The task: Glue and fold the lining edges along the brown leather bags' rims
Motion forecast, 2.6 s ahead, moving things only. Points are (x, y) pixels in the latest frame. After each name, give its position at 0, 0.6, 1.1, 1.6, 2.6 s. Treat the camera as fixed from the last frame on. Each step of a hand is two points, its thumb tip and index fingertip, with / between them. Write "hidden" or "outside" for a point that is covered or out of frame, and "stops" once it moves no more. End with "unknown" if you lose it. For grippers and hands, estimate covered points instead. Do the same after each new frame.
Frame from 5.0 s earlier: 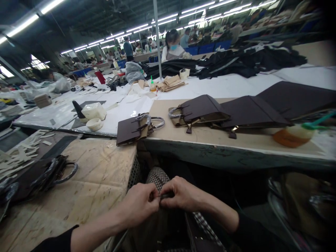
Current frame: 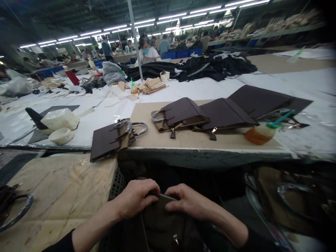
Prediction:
brown leather handbag with olive lining and gold clasp: (163, 225) (164, 229) (162, 228) (159, 227) (157, 235)
left hand: (156, 200)/(160, 196) (155, 198)/(157, 199) (156, 197)/(159, 196) (157, 198)/(159, 196) (158, 199)/(159, 203)
right hand: (169, 210)/(165, 209) (167, 205)/(168, 208) (169, 196)/(167, 198) (168, 197)/(164, 202) (163, 204)/(156, 196)

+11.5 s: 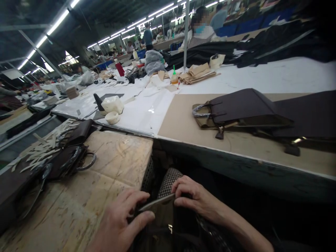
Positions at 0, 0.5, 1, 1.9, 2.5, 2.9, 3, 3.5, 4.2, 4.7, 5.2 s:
brown leather handbag with olive lining and gold clasp: (167, 225) (173, 238) (174, 245) (175, 238) (173, 240) (173, 240) (179, 235) (184, 223) (180, 227) (178, 225) (180, 227)
left hand: (148, 211)/(148, 200) (160, 217)/(155, 217) (161, 223)/(155, 226) (158, 221)/(153, 225) (168, 216)/(162, 221) (183, 219)/(178, 218) (182, 215)/(177, 218) (174, 204)/(170, 210) (176, 205)/(177, 209) (179, 206)/(178, 209) (180, 210)/(185, 210)
right hand: (174, 203)/(179, 205) (184, 224)/(191, 224) (185, 219)/(190, 224) (184, 204)/(190, 208) (186, 206)/(188, 204) (188, 210)/(189, 205) (193, 210)/(193, 204) (195, 205)/(197, 198) (197, 214)/(200, 216) (193, 215)/(199, 215) (193, 203)/(198, 207)

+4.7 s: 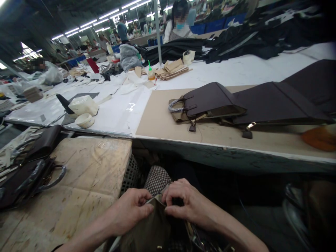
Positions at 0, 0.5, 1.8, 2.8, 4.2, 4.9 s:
brown leather handbag with olive lining and gold clasp: (152, 228) (154, 230) (151, 225) (175, 240) (182, 234) (184, 234)
left hand: (154, 207)/(154, 210) (153, 212)/(160, 210) (156, 216)/(157, 200) (146, 210)/(150, 203) (179, 215)/(179, 202) (184, 222)/(181, 220)
right hand: (167, 213)/(173, 212) (168, 200)/(172, 204) (165, 197)/(160, 198) (212, 237)/(201, 193) (207, 232)/(209, 238) (206, 220)/(199, 214)

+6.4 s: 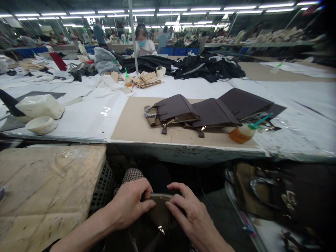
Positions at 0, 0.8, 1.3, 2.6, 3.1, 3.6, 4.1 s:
brown leather handbag with olive lining and gold clasp: (155, 225) (155, 226) (160, 225) (153, 222) (145, 230) (138, 234) (141, 244)
left hand: (152, 204)/(147, 200) (160, 208)/(158, 208) (160, 201)/(156, 204) (149, 206)/(147, 199) (142, 216)/(145, 201) (139, 209)/(141, 208) (141, 213)/(140, 215)
right hand: (170, 204)/(168, 209) (172, 206)/(166, 200) (171, 201)/(168, 196) (171, 199)/(176, 198) (160, 205)/(159, 210) (149, 211)/(165, 214) (145, 223)/(146, 220)

